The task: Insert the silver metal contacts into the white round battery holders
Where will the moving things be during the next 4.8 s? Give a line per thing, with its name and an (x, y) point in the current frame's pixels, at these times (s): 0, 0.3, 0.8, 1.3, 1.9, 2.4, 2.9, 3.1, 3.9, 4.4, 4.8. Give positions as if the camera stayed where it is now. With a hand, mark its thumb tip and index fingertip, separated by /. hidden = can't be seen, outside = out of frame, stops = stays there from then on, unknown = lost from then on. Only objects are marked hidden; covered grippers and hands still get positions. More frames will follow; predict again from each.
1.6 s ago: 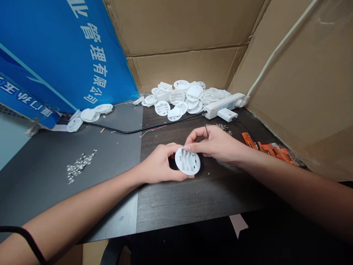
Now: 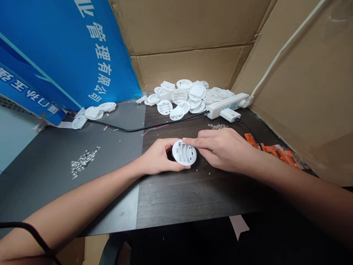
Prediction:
left hand: (189, 170)/(189, 154) (190, 171)/(188, 156) (190, 170)/(187, 157) (190, 170)/(189, 157) (190, 172)/(188, 158) (190, 170)/(187, 158) (191, 170)/(187, 159) (191, 170)/(186, 159) stops
right hand: (198, 146)/(181, 142) (199, 144)/(181, 140) (198, 146)/(181, 142) (198, 146)/(180, 141) (199, 146)/(181, 144) (196, 150)/(182, 145) (197, 145)/(182, 145) (199, 145)/(183, 144) (197, 147)/(187, 149) (196, 148)/(189, 149) (198, 153)/(193, 152)

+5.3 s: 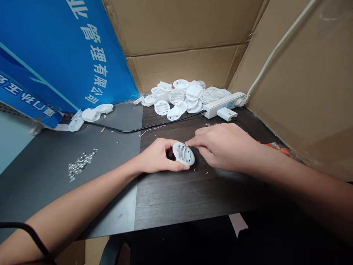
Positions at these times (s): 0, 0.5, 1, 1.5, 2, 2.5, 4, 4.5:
left hand: (189, 170)/(188, 159) (189, 170)/(187, 159) (189, 168)/(187, 158) (190, 168)/(187, 157) (189, 166)/(187, 156) (190, 167)/(186, 157) (189, 166)/(185, 156) (189, 163)/(187, 155)

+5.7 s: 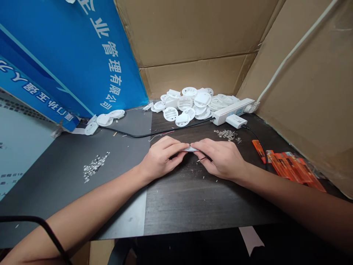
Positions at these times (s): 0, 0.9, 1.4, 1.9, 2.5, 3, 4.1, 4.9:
white round battery holder: (190, 149) (190, 151) (119, 114) (116, 113) stops
white round battery holder: (170, 113) (170, 113) (170, 113) (170, 113) (171, 115) (169, 137) (189, 164) (190, 165)
left hand: (184, 152)/(189, 146) (185, 154)/(186, 153) (117, 109)/(116, 109) (110, 105)/(106, 106) (166, 114)/(163, 108) (167, 143)/(167, 138) (102, 165)/(101, 150) (70, 183)/(71, 170)
right hand: (198, 151)/(192, 147) (198, 151)/(193, 150) (195, 159)/(189, 150) (198, 158)/(192, 154) (197, 158)/(192, 154) (193, 160)/(191, 140) (188, 173)/(181, 154) (189, 175)/(182, 155)

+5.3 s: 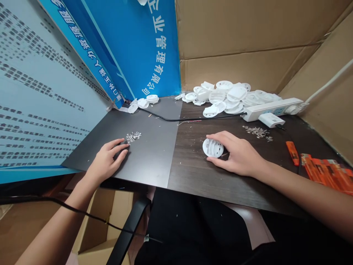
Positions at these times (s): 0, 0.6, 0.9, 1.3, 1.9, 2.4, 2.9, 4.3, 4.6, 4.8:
white round battery holder: (213, 147) (214, 148) (217, 147) (221, 139) (221, 134) (221, 137) (219, 138) (218, 141) stops
small silver metal contact: hidden (144, 176) (167, 152) (208, 129) (205, 127) (208, 125) (206, 126) hidden hidden hidden
left hand: (126, 151)/(128, 147) (139, 186)/(146, 181) (166, 153)/(165, 156) (212, 127)/(204, 128) (209, 126)/(202, 126) (209, 126)/(205, 126) (207, 127)/(203, 122) (205, 136)/(211, 132) stops
right hand: (209, 155)/(207, 137) (209, 156)/(207, 137) (209, 156)/(208, 135) (213, 150)/(212, 129) (211, 149)/(215, 124) (211, 150)/(214, 124) (212, 151)/(213, 127) (207, 154)/(209, 133) stops

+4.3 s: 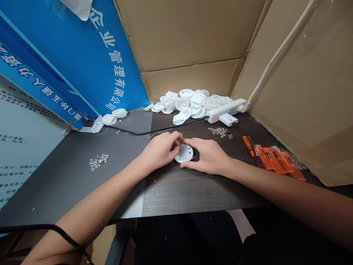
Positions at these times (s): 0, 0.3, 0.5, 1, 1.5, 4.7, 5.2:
left hand: (176, 147)/(181, 142) (175, 147)/(180, 143) (175, 146)/(181, 142) (175, 159)/(181, 143) (180, 163)/(182, 145) unknown

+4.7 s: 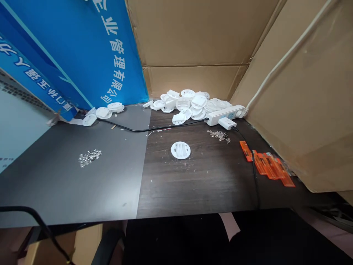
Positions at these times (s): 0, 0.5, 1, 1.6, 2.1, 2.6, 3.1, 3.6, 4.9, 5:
small silver metal contact: hidden hidden hidden (225, 136) (184, 140) (182, 141) (184, 141) (184, 142) (189, 148) (189, 148)

